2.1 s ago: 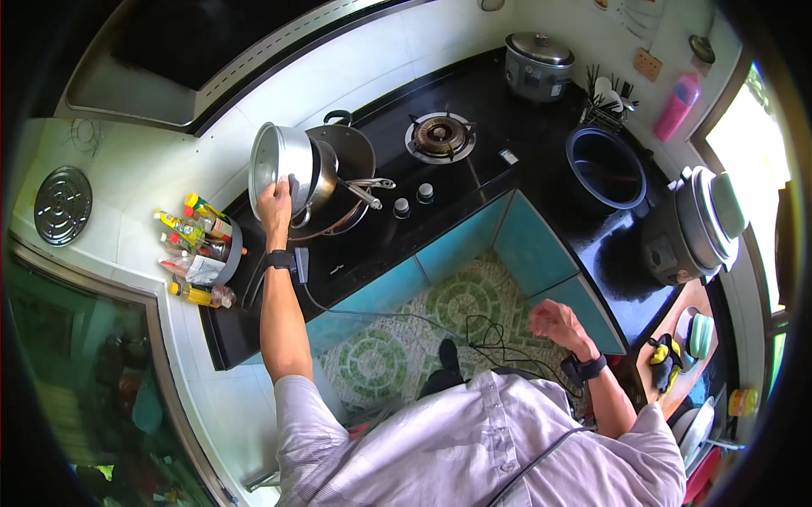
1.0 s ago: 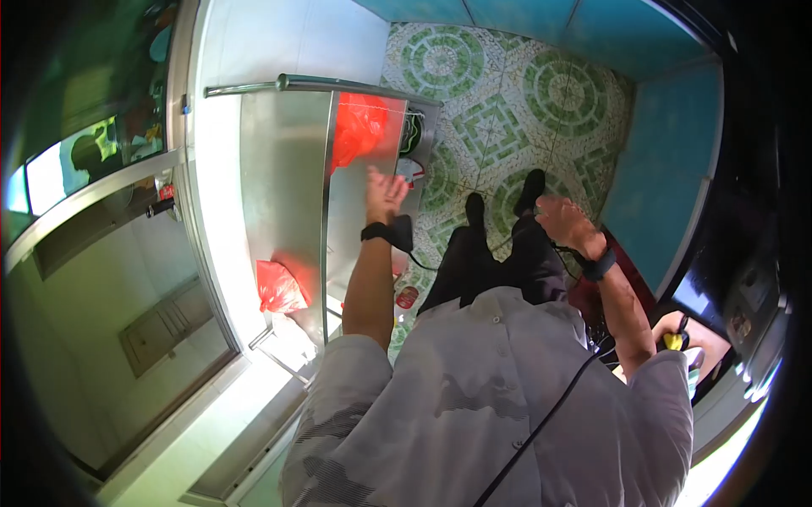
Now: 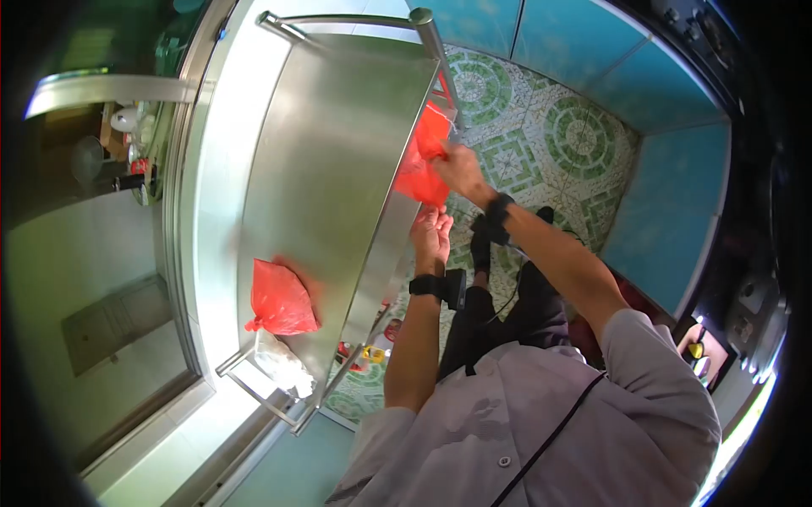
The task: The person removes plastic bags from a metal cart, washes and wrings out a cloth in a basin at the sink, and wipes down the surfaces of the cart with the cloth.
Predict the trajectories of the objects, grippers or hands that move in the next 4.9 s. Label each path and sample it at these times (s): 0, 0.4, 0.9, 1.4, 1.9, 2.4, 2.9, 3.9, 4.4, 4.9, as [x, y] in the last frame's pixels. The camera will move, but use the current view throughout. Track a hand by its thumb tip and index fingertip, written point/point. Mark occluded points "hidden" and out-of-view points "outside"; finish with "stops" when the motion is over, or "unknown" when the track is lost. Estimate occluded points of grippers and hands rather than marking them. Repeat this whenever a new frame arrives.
large red plastic bag: [425, 158] [442, 171] [460, 176] [568, 237] [347, 72] [260, 66] [269, 77] stops
left hand: [432, 206]/[434, 205] [399, 208]/[395, 214] [397, 192]/[401, 188] [495, 232]/[495, 227] [68, 210]/[106, 204] [156, 143]/[169, 132] [143, 198]/[153, 186] [487, 350]/[481, 351] [469, 395]/[465, 395] [456, 425]/[455, 419]
right hand: [432, 156]/[435, 151] [480, 211]/[468, 204] [528, 234]/[518, 234] [667, 307]/[655, 313] unknown

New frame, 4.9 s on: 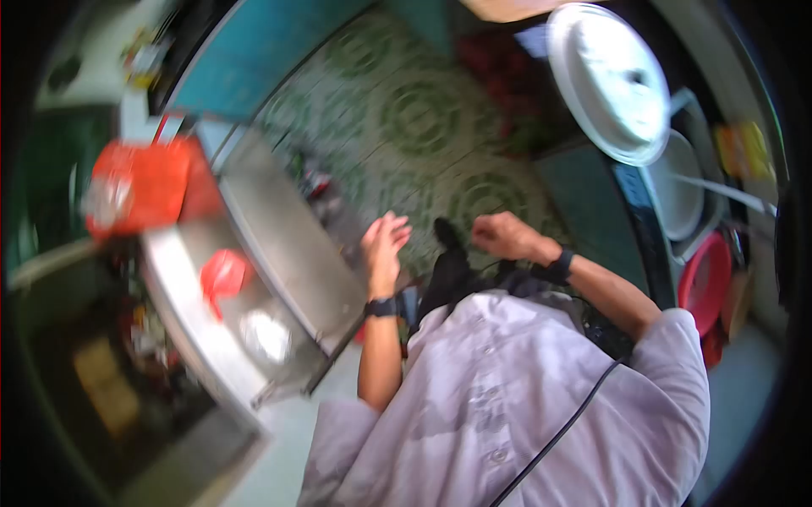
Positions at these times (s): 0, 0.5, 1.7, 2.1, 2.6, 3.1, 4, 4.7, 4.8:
red checkered cloth: hidden [693, 270] [693, 270] [693, 270] [711, 281] [709, 273] [722, 309] [727, 312] [729, 316]
chrome faucet handle: hidden [756, 269] [739, 248] [733, 241] stops
left hand: [387, 217]/[393, 219] [524, 185]/[520, 189] [693, 250]/[688, 255] [715, 276]/[709, 275] [704, 266]/[702, 274] [716, 252]/[713, 246] [725, 310]/[728, 306] [742, 295]/[737, 292] [741, 301]/[740, 296]
right hand: [477, 241]/[477, 238] [609, 285]/[603, 282] [741, 265]/[740, 261] [727, 268]/[725, 265] [723, 283]/[719, 276] [693, 295]/[699, 286] [719, 317]/[716, 311] [737, 318]/[734, 314] [739, 320]/[735, 315]

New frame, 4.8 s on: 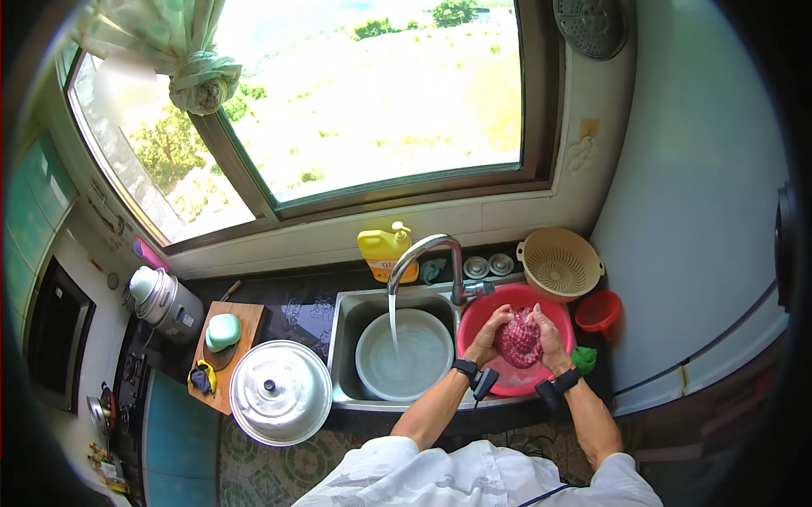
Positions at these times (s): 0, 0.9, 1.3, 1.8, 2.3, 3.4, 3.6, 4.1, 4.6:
red checkered cloth: [520, 337] [522, 339] [518, 338] [514, 342] [528, 329] [517, 328] [515, 327] [534, 318] [456, 368]
left hand: [510, 315]/[513, 307] [527, 317]/[527, 314] [525, 321]/[520, 320] [523, 322]/[516, 323] [535, 298]/[531, 290] [522, 328]/[517, 323] [521, 326]/[513, 324] [520, 345]/[525, 340] [375, 359]/[425, 357]
right hand: [539, 309]/[529, 319] [529, 327]/[517, 316] [510, 359]/[504, 339] [508, 347]/[515, 332] [550, 312]/[518, 321] [498, 350]/[500, 335] [502, 353]/[516, 330] [551, 299]/[536, 293] [530, 317]/[513, 311]

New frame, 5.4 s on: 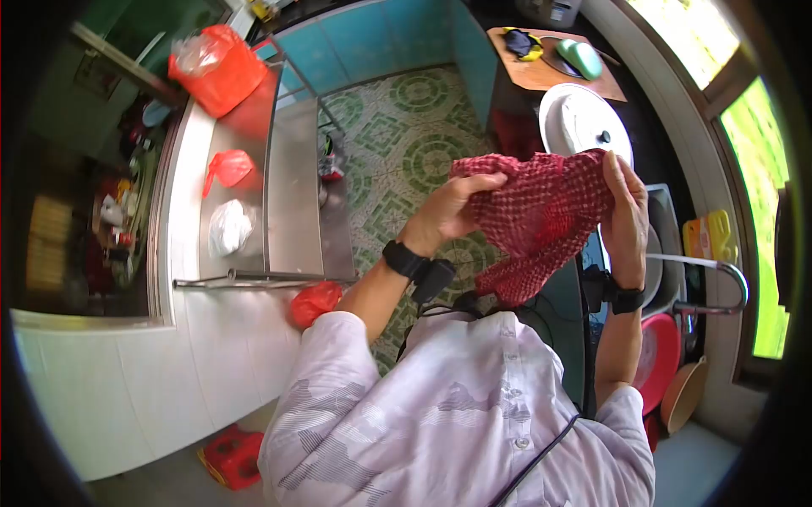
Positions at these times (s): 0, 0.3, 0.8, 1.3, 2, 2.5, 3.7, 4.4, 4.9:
red checkered cloth: [535, 213] [494, 206] [489, 189] [459, 205] [438, 257] [441, 250] [467, 232] [381, 164] [392, 182]
left hand: [500, 180]/[515, 168] [415, 207]/[416, 208] [433, 188]/[436, 172] [373, 179]/[372, 175] [447, 258]/[446, 253] [461, 269]/[461, 264] [474, 216]/[473, 207] [296, 218]/[292, 215] [272, 240]/[267, 238]
right hand: [609, 159]/[592, 155] [539, 159]/[532, 166] [532, 141]/[523, 142] [547, 174]/[543, 176] [468, 176]/[474, 186] [673, 323]/[671, 324] [462, 214]/[463, 195] [379, 169]/[375, 151] [389, 183]/[392, 181]

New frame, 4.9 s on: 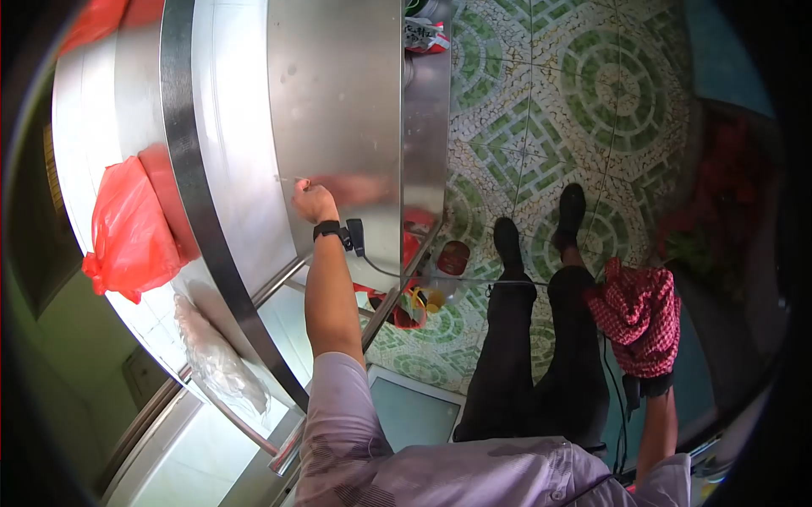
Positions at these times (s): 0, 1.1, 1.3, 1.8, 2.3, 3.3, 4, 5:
red checkered cloth: [637, 314] [620, 365] [606, 400] [579, 439] [560, 407] [541, 390] [388, 251] [397, 289]
left hand: [312, 183]/[302, 177] [378, 352]/[372, 348] [369, 372]/[366, 371] [403, 373]/[402, 371] [412, 317]/[410, 315] [401, 358]/[398, 354] [399, 391]/[394, 389] [396, 386]/[391, 386]
right hand: [633, 317]/[634, 287] [607, 382]/[604, 337] [593, 415]/[579, 392] [574, 438]/[556, 427] [532, 411]/[545, 365] [516, 402]/[530, 358] [375, 292]/[369, 272] [417, 306]/[397, 304]

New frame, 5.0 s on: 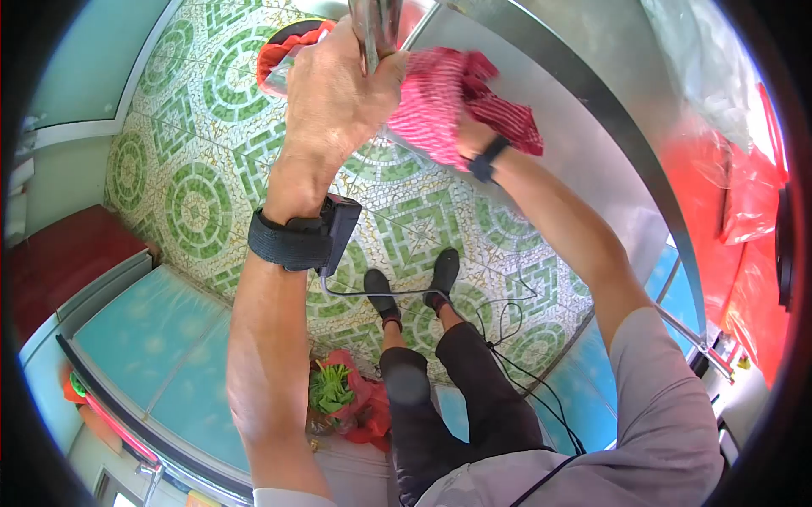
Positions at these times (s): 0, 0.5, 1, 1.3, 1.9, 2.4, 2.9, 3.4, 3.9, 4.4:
red checkered cloth: [450, 104] [503, 132] [480, 80] [485, 63] [608, 183] [597, 191] [594, 199] [580, 219] [599, 194] [582, 213]
left hand: [399, 62]/[384, 47] [403, 57]/[392, 40] [405, 42]/[394, 40] [406, 28]/[396, 39] [415, 45]/[382, 34] [520, 161]/[522, 152] [319, 115]/[320, 112] [287, 48]/[288, 52] [284, 39]/[277, 37] [318, 63]/[314, 50]
right hand: [410, 112]/[417, 86] [509, 124]/[488, 116] [420, 37]/[419, 4] [453, 36]/[449, 0] [605, 200]/[621, 180] [602, 203]/[626, 184] [603, 203]/[625, 182] [601, 217]/[616, 198] [606, 200]/[620, 185] [606, 199]/[616, 189]

